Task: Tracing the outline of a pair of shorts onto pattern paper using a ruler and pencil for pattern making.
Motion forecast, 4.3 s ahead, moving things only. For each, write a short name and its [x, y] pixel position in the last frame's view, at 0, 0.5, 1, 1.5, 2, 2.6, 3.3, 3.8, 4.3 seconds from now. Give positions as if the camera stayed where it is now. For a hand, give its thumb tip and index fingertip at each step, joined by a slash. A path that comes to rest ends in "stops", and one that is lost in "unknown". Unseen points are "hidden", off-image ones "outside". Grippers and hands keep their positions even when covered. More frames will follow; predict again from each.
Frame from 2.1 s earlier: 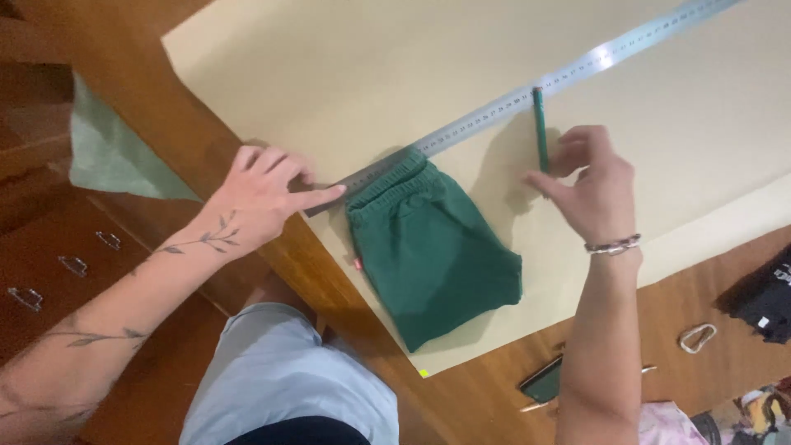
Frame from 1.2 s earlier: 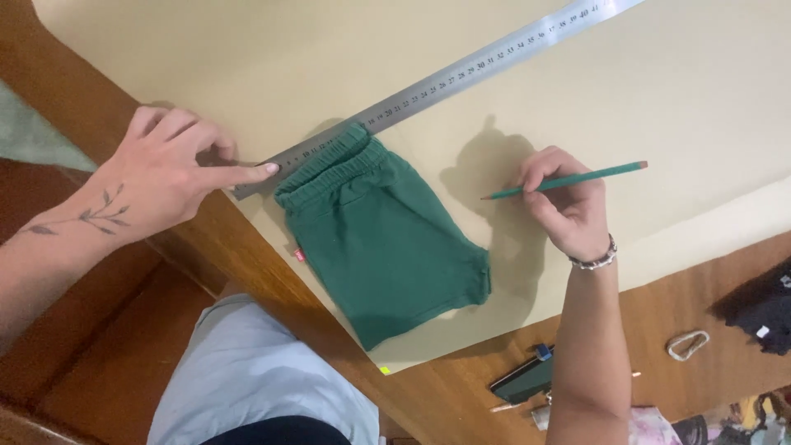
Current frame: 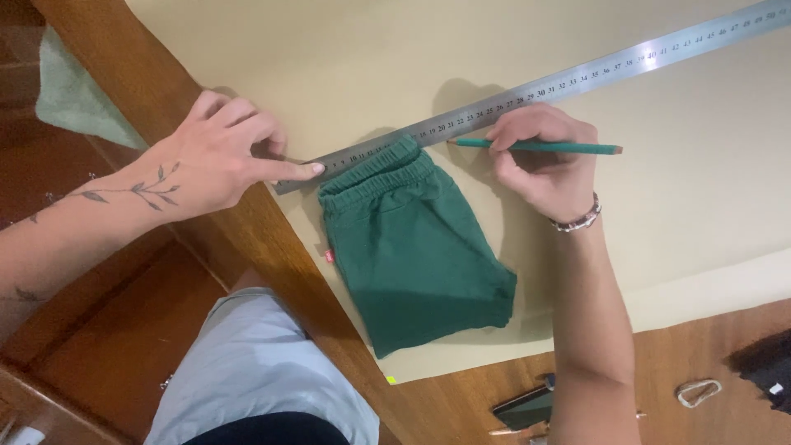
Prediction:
green pencil: [535, 146] [536, 146] [539, 146] [541, 153] [550, 167] [554, 171] [638, 183] [553, 310] [484, 385]
left hand: [247, 147]/[313, 170] [250, 152]/[313, 169] [251, 154]/[313, 169] [250, 154]/[312, 168] [243, 148]/[311, 169] [256, 149]/[307, 163] [259, 159]/[311, 163] [270, 166]/[299, 158] [266, 170]/[294, 156]
right hand: [493, 147]/[496, 153] [493, 149]/[497, 155] [497, 149]/[499, 156] [499, 162]/[500, 167] [508, 172]/[512, 178] [513, 184]/[513, 188] [598, 195]/[605, 188] [546, 282]/[546, 282] [479, 369]/[456, 359]

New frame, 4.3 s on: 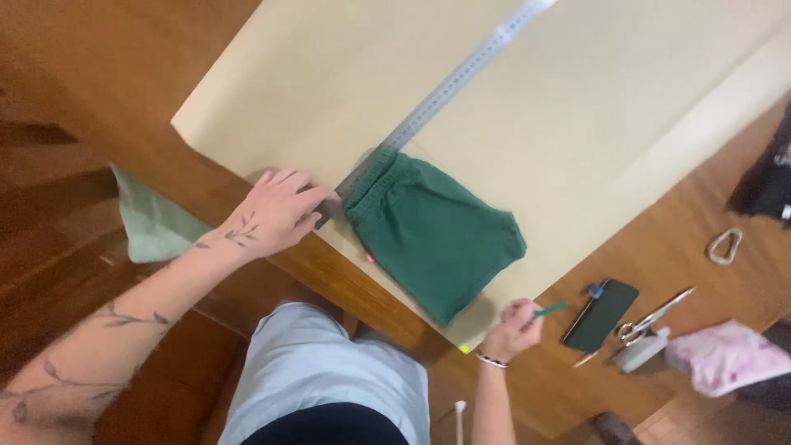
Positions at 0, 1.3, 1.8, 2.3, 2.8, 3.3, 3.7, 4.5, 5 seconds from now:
green pencil: [541, 313] [526, 349] stops
dark green shorts: [435, 232] [501, 284] [499, 312] [520, 380] [466, 235] [457, 228] [464, 234] stops
left hand: [319, 217]/[333, 201] [503, 321]/[505, 303] [505, 395]/[541, 402] [405, 386]/[446, 408] [478, 149]/[488, 119] [371, 198]/[353, 181] [382, 202]/[360, 189] [193, 206]/[188, 216] [196, 204]/[203, 218]
right hand: [532, 304]/[512, 305] [583, 324]/[601, 300] [554, 351]/[568, 329] outside [576, 241]/[592, 226] [515, 318]/[526, 313] [503, 320]/[523, 322] [541, 397]/[552, 402] [551, 394]/[567, 398]

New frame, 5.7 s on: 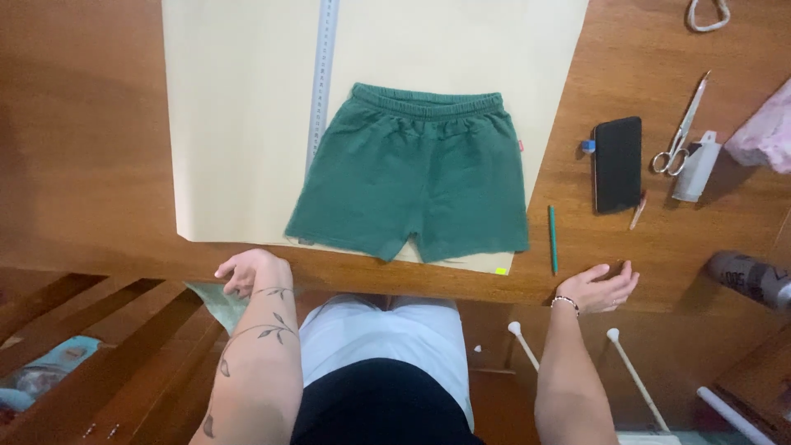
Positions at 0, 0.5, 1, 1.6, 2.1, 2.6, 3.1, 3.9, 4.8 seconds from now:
dark green shorts: [418, 177] [418, 177] [418, 177] [418, 177] [414, 188] [425, 184] [456, 71] [462, 200] [416, 200]
left hand: [216, 274]/[232, 282] [218, 268]/[229, 280] [222, 263]/[227, 279] [268, 251]/[233, 246] [400, 114]/[402, 105] [339, 141]/[298, 137] [326, 68]/[264, 48] [279, 191]/[242, 198] [334, 117]/[297, 144]
right hand: [606, 268]/[627, 262] [602, 264]/[623, 259] [598, 263]/[619, 257] [588, 222]/[590, 214] [455, 130]/[450, 104] [559, 157]/[581, 152] [672, 78]/[718, 74] [728, 224]/[721, 230] [536, 152]/[550, 165]

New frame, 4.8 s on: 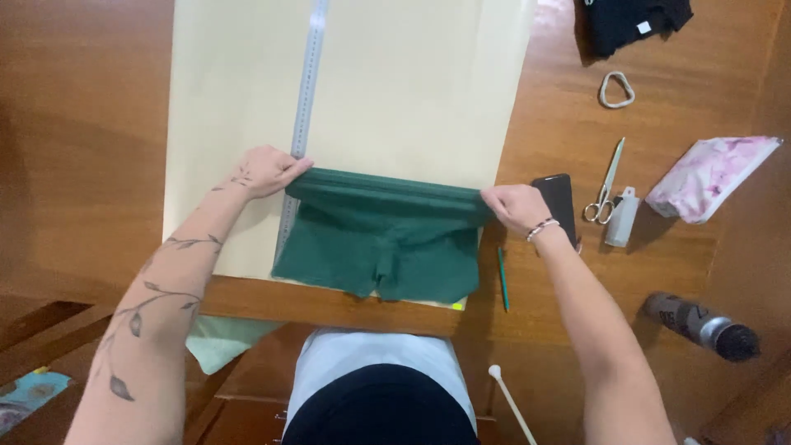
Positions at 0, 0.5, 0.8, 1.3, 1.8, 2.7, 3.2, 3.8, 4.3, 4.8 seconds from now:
dark green shorts: [383, 235] [385, 218] [385, 216] [388, 224] stops
white plastic bag: hidden hidden hidden hidden hidden hidden hidden [616, 434] [485, 391] [327, 314]
left hand: [311, 162]/[278, 183] [344, 165]/[348, 136] [332, 156]/[346, 147] [389, 239]/[401, 210] [389, 244]/[396, 212] [376, 315]/[375, 303] [482, 439]/[487, 432] outside [440, 333]/[451, 317] [296, 333]/[286, 318]
right hand: [483, 195]/[497, 207] [450, 181]/[454, 167] [452, 177]/[458, 162] [399, 253]/[409, 227] [398, 259]/[410, 231] unknown

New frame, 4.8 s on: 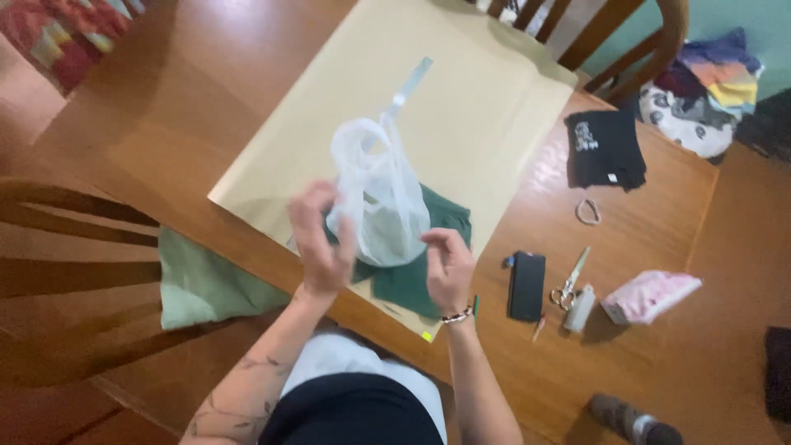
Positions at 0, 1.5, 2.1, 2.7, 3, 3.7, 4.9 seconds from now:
white plastic bag: [377, 200] [348, 209] [306, 157] stops
olive green fabric: hidden [424, 223] [429, 230] [417, 241] [421, 249] [425, 243] [431, 237]
left hand: [350, 205]/[350, 190] [359, 244]/[373, 221] [398, 230]/[406, 210] [391, 239]/[392, 232] [375, 239]/[373, 240] [391, 255]/[380, 244] [416, 254]/[416, 240]
right hand: [433, 239]/[420, 232] [469, 208]/[446, 201] [459, 218]/[455, 201] [407, 252]/[419, 219] [455, 296]/[464, 284] [403, 247]/[406, 224] [416, 259]/[425, 261]

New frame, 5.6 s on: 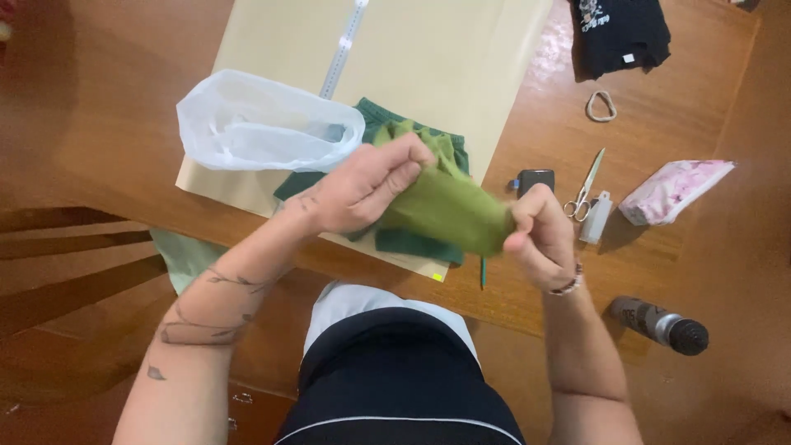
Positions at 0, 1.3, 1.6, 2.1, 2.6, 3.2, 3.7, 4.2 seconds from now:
olive green fabric: [442, 198] [422, 225] [421, 223] [416, 220] [441, 207] [439, 206] [459, 243] [438, 236]
left hand: [411, 166]/[425, 180] [335, 165]/[339, 185] [330, 160]/[330, 179] [392, 159]/[372, 148] [433, 237]/[426, 238] [432, 264]/[417, 266] [414, 246]/[418, 229] [357, 188]/[345, 226]
right hand: [502, 236]/[511, 221] [536, 197]/[530, 209] [535, 194]/[529, 208] [470, 203]/[475, 208] [537, 151]/[530, 163] [507, 150]/[510, 160] [537, 245]/[542, 248] [580, 242]/[556, 270]

